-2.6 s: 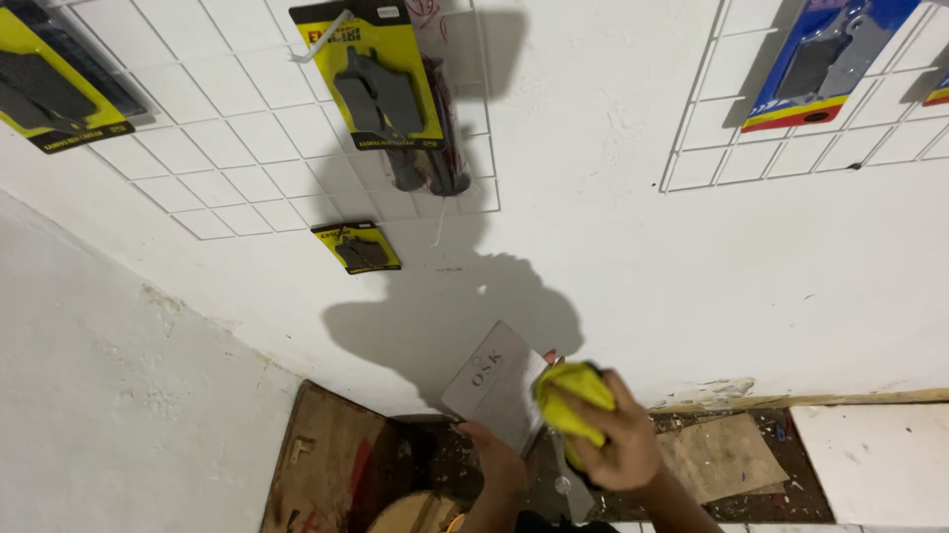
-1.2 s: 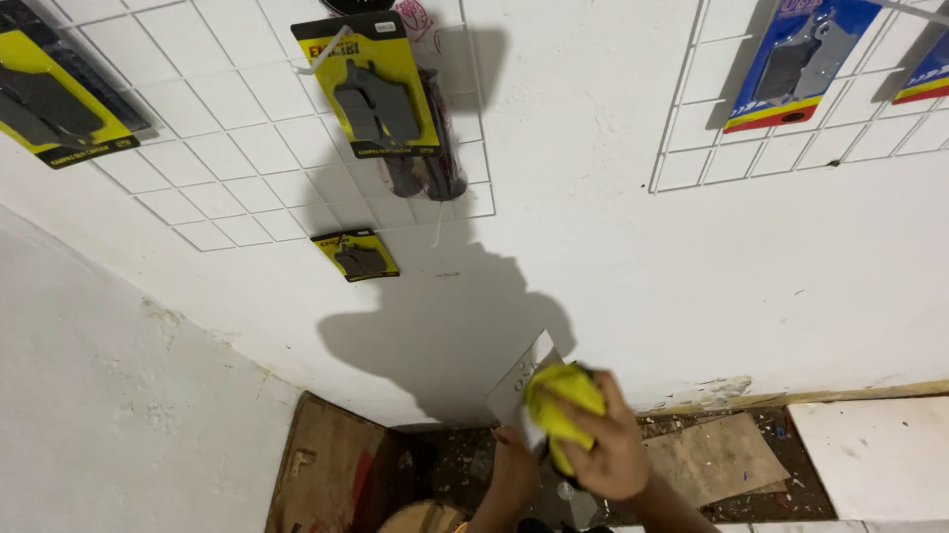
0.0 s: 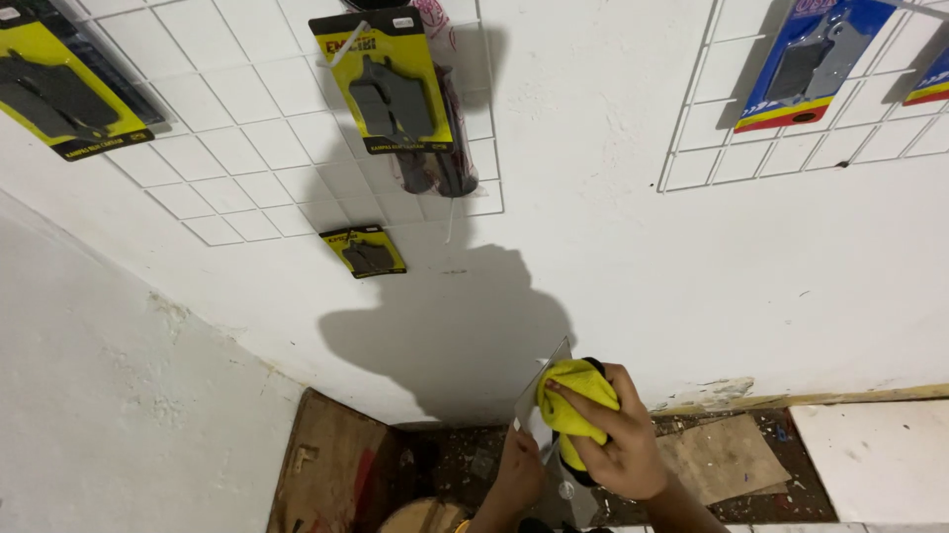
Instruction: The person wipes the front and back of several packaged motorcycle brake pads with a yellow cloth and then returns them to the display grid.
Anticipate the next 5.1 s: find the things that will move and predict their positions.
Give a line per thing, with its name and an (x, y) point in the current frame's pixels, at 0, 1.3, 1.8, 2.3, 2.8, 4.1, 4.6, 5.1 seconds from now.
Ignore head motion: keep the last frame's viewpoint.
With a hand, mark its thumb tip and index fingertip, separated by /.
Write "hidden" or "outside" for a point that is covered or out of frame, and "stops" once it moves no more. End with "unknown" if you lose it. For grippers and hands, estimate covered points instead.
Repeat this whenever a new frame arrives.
yellow cleaning cloth: (577, 406) (566, 430) (564, 425) (568, 421) (570, 424) (590, 410) (583, 415) (572, 415)
blue OSK brake pad pack: (541, 400) (539, 384) (537, 382) (537, 385) (545, 382) (534, 372) stops
left hand: (530, 447)/(535, 422) (522, 420)/(534, 425) (530, 425)/(533, 415) (505, 419)/(543, 407) (515, 415)/(546, 407) (500, 400)/(535, 385) (487, 385)/(546, 346) (521, 409)/(527, 398)
right hand: (569, 427)/(553, 388) (567, 455)/(541, 425) (560, 447)/(535, 421) (564, 441)/(539, 414) (568, 446)/(541, 422) (585, 433)/(563, 398) (576, 441)/(559, 409) (569, 440)/(555, 410)

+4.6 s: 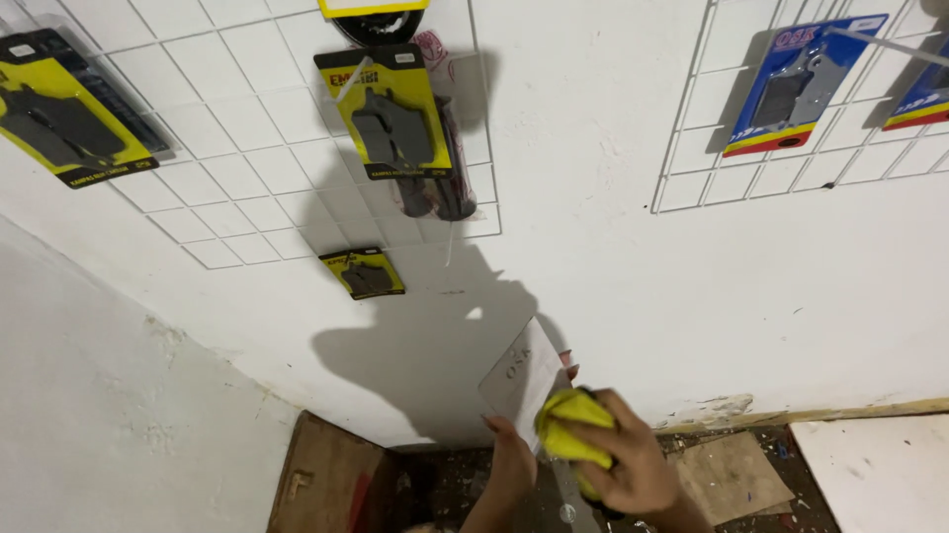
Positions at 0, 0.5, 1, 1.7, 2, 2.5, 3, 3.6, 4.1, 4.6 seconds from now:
yellow cleaning cloth: (577, 431) (566, 431) (561, 422) (559, 388) (555, 412) (558, 430) (561, 408) (582, 389) (592, 390) (586, 386)
blue OSK brake pad pack: (525, 385) (532, 387) (538, 380) (538, 371) (536, 365) (539, 378) (537, 379) (543, 386) (536, 388) (529, 387)
left hand: (482, 402)/(540, 362) (517, 425)/(523, 414) (497, 398)/(555, 389) (545, 402)/(544, 367) (506, 382)/(538, 358) (504, 394)/(552, 374) (518, 410)/(526, 377) (530, 415)/(541, 393) (536, 444)/(518, 403) (499, 401)/(533, 411)
right hand: (571, 457)/(553, 425) (564, 456)/(550, 426) (556, 445)/(538, 416) (555, 412)/(541, 376) (557, 437)/(534, 410) (556, 452)/(533, 431) (558, 430)/(538, 400) (571, 401)/(563, 370) (585, 405)/(576, 374) (578, 399)/(572, 368)

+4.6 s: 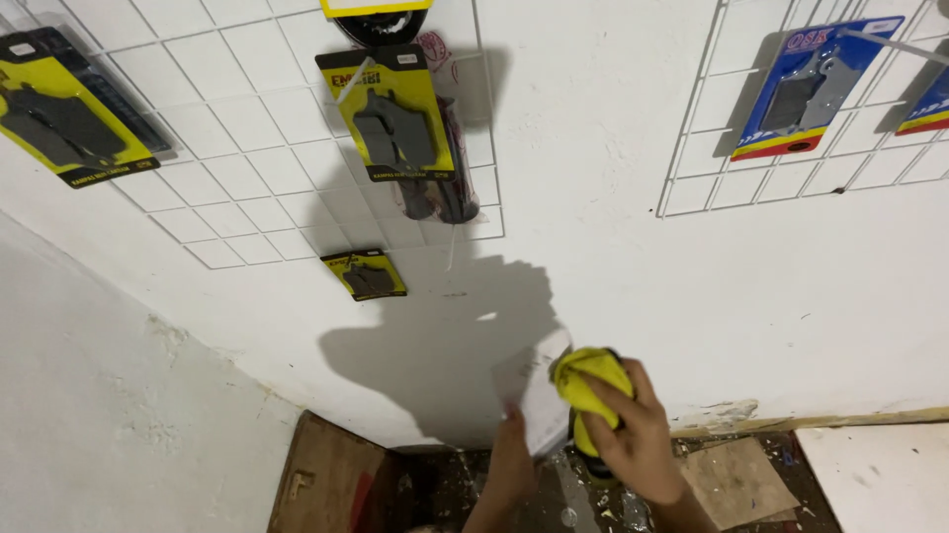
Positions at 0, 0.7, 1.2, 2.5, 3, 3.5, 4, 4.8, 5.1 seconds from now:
yellow cleaning cloth: (592, 395) (591, 410) (606, 395) (575, 402) (578, 403) (572, 398) (566, 401) (579, 390) (561, 421)
left hand: (503, 408)/(537, 418) (513, 419)/(525, 413) (525, 420)/(531, 421) (548, 421)/(559, 403) (572, 446)/(557, 411) (567, 433)/(558, 394) (559, 422)/(558, 388) (541, 411)/(548, 393) (532, 400)/(535, 374)
right hand: (584, 408)/(579, 377) (582, 427)/(568, 391) (598, 405)/(591, 374) (565, 417)/(554, 381) (567, 416)/(557, 379) (564, 414)/(549, 376) (553, 409)/(543, 376) (565, 399)/(562, 368) (553, 437)/(546, 405)

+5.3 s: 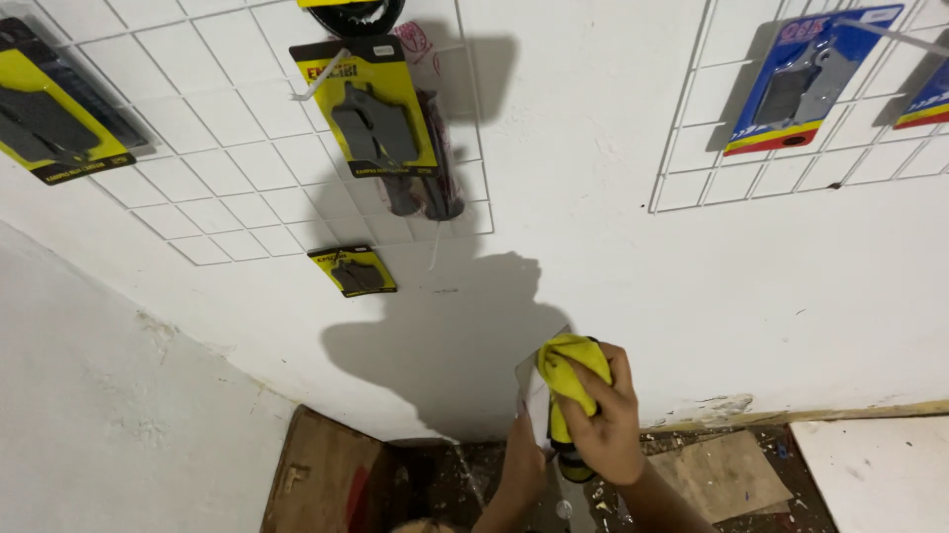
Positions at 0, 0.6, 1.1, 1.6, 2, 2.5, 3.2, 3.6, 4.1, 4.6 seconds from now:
yellow cleaning cloth: (574, 385) (573, 405) (557, 436) (551, 442) (556, 432) (556, 423) (564, 398) (503, 429) (484, 418) (488, 412)
blue OSK brake pad pack: (540, 388) (529, 392) (529, 386) (532, 384) (525, 381) (533, 381) (480, 385) (466, 363) (467, 331) (466, 320)
left hand: (533, 417)/(515, 393) (497, 414)/(527, 408) (491, 412)/(541, 400) (493, 410)/(552, 392) (489, 412)/(546, 401) (500, 410)/(547, 398) (488, 403)/(490, 363) (510, 384)/(423, 331) (428, 345)/(411, 303) (423, 331)/(408, 288)
right hand: (559, 393)/(556, 358) (566, 423)/(557, 387) (545, 455)/(539, 429) (546, 452)/(535, 433) (545, 446)/(537, 422) (550, 441)/(537, 413) (562, 386)/(561, 359) (506, 446)/(480, 402) (479, 370)/(461, 366) (483, 360)/(467, 354)

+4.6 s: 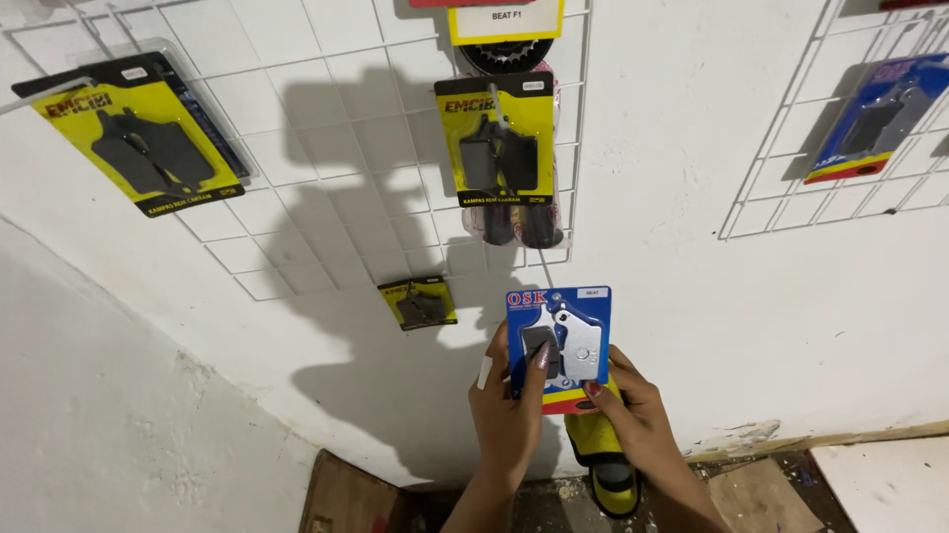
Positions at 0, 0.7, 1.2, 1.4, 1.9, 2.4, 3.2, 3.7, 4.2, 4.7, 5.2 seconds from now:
yellow cleaning cloth: (601, 444) (603, 441) (603, 436) (604, 434) (597, 416) (615, 390) (626, 416) (648, 437) (649, 439) (646, 438) (645, 445)
blue OSK brake pad pack: (558, 349) (561, 352) (559, 348) (559, 347) (553, 329) (540, 277) (535, 262) stops
yellow EMCIBI brake pad pack: (418, 302) (418, 302) (418, 302) (418, 302) (418, 302) (418, 302) (418, 302) (422, 297) (420, 310) (420, 312) (425, 334)
left hand: (544, 361)/(523, 318) (548, 360)/(525, 324) (549, 356)/(524, 319) (549, 354)/(523, 317) (542, 338)/(519, 304) (525, 291)/(511, 266) (444, 311)/(434, 316) (433, 304)/(397, 306) (411, 319)/(408, 319) (407, 324)/(410, 321) (405, 345)/(407, 332)
right hand: (589, 390)/(568, 384) (593, 392)/(573, 374) (590, 385)/(571, 382) (590, 384)/(571, 387) (585, 368)/(572, 365) (613, 354)/(600, 360) (625, 378)/(612, 383) (647, 399)/(637, 400) (648, 400)/(639, 396) (647, 399)/(633, 396) (642, 405)/(630, 398)

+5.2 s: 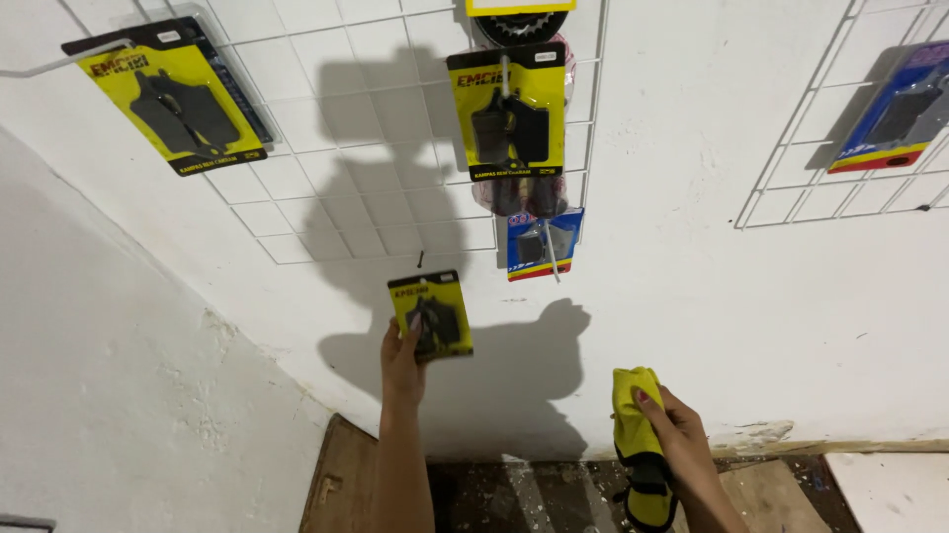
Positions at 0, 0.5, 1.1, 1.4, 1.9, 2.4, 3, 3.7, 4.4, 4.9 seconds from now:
yellow cleaning cloth: (641, 437) (584, 415) (670, 462) (695, 465) (717, 484) (716, 475) (722, 474) (714, 471) (742, 480) (699, 505)
yellow EMCIBI brake pad pack: (432, 315) (569, 399) (631, 446) (650, 437) (657, 444) (691, 449) (756, 451) (650, 439) (658, 449) (668, 441)
left hand: (412, 325)/(414, 313) (538, 418)/(561, 402) (586, 475)/(627, 452) (637, 488)/(603, 438) (598, 464)/(632, 447) (637, 492)/(667, 476) (676, 501)/(674, 438) (604, 486)/(619, 481) (587, 461)/(638, 446) (603, 480)/(625, 455)
right hand: (641, 397)/(630, 390) (571, 434)/(566, 401) (656, 476)/(667, 461) (700, 504)/(682, 458) (709, 517)/(696, 467) (715, 514)/(696, 458) (726, 520)/(700, 459) (705, 498)/(689, 460) (727, 508)/(720, 462) (685, 530)/(678, 490)

